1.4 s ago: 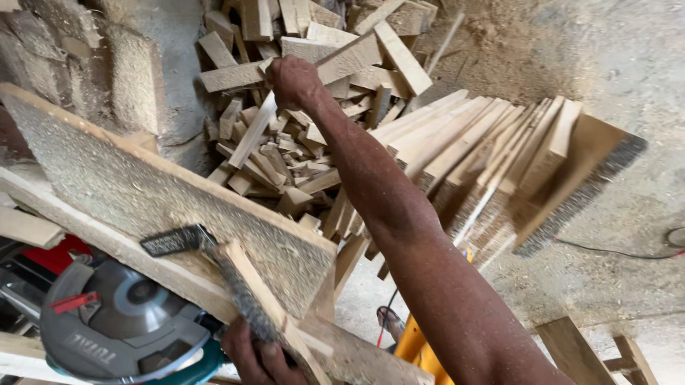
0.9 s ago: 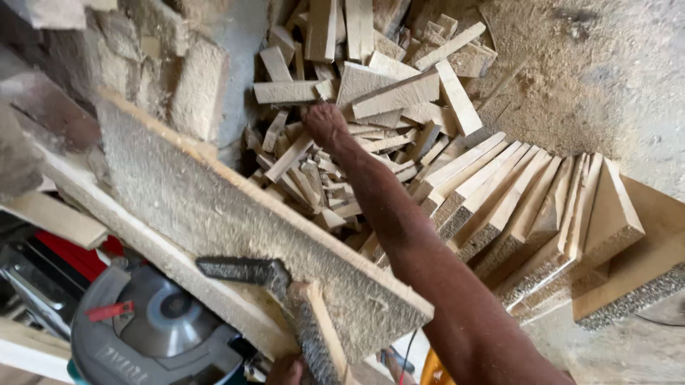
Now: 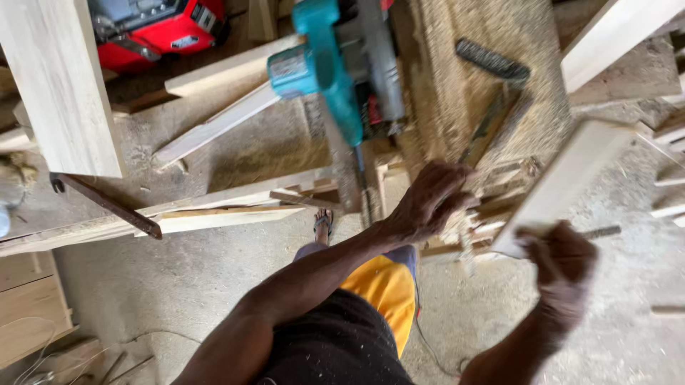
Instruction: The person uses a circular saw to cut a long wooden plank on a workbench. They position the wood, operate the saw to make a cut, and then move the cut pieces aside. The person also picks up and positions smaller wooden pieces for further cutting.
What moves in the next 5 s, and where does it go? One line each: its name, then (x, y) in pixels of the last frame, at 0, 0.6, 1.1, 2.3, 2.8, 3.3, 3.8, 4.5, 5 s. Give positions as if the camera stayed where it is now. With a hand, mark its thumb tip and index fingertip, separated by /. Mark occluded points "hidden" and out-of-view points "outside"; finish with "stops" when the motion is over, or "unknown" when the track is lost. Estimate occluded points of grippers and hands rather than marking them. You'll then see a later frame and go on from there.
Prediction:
short rectangular wood piece: (564, 187) (274, 206) (255, 149) (197, 123) (208, 130) (217, 139) (189, 163) (231, 115) (299, 90)
long wood strip with curved tip: (217, 126) (217, 126) (133, 101) (231, 147) (249, 148) (257, 157) (236, 163) (271, 118) (326, 105)
teal circular saw: (337, 64) (337, 64) (337, 64) (337, 64) (337, 64) (337, 64) (352, 83) (364, 144) (368, 138)
left hand: (466, 199)/(468, 174) (259, 115)/(244, 95) (131, 107)/(125, 89) (217, 150)/(198, 111) (229, 162)/(219, 115) (223, 173)/(219, 129) (197, 195)/(183, 162) (246, 149)/(229, 119) (310, 129)/(301, 88)
right hand: (528, 233)/(527, 227) (279, 239)/(280, 228) (271, 188)/(272, 170) (211, 112)/(212, 117) (229, 111)/(222, 105) (359, 69)/(380, 62) (358, 88)/(367, 111) (365, 163)/(375, 174) (369, 168)/(376, 178)

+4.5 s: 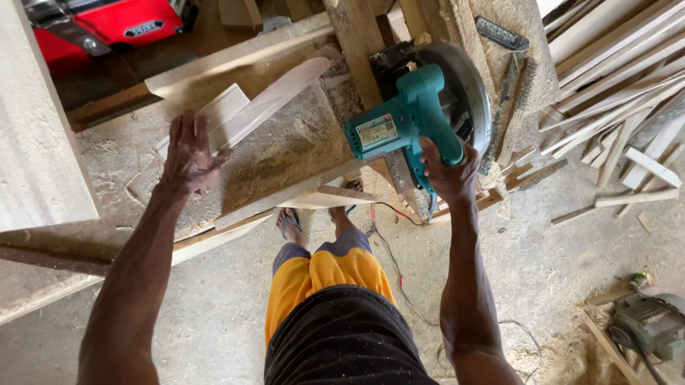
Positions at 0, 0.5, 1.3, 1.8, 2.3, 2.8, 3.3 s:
short rectangular wood piece: (209, 115) (290, 79) (316, 60) (322, 57) (318, 55) (317, 50) (313, 50)
long wood strip with curved tip: (255, 114) (320, 92) (331, 77) (336, 73) (332, 72) (329, 70) hidden
teal circular saw: (423, 118) (425, 112) (422, 113) (421, 118) (423, 112) (413, 93) (403, 65)
left hand: (231, 154)/(208, 120) (305, 120)/(294, 76) (343, 87)/(326, 61) (343, 85)/(331, 57) (341, 86)/(333, 60) (334, 84)/(334, 59) (339, 90)/(330, 61)
right hand: (422, 137)/(423, 147) (424, 142)/(425, 151) (423, 150)/(425, 154) (419, 157)/(424, 157) (421, 156)/(423, 159) (412, 128)/(411, 134) (389, 94)/(391, 106)

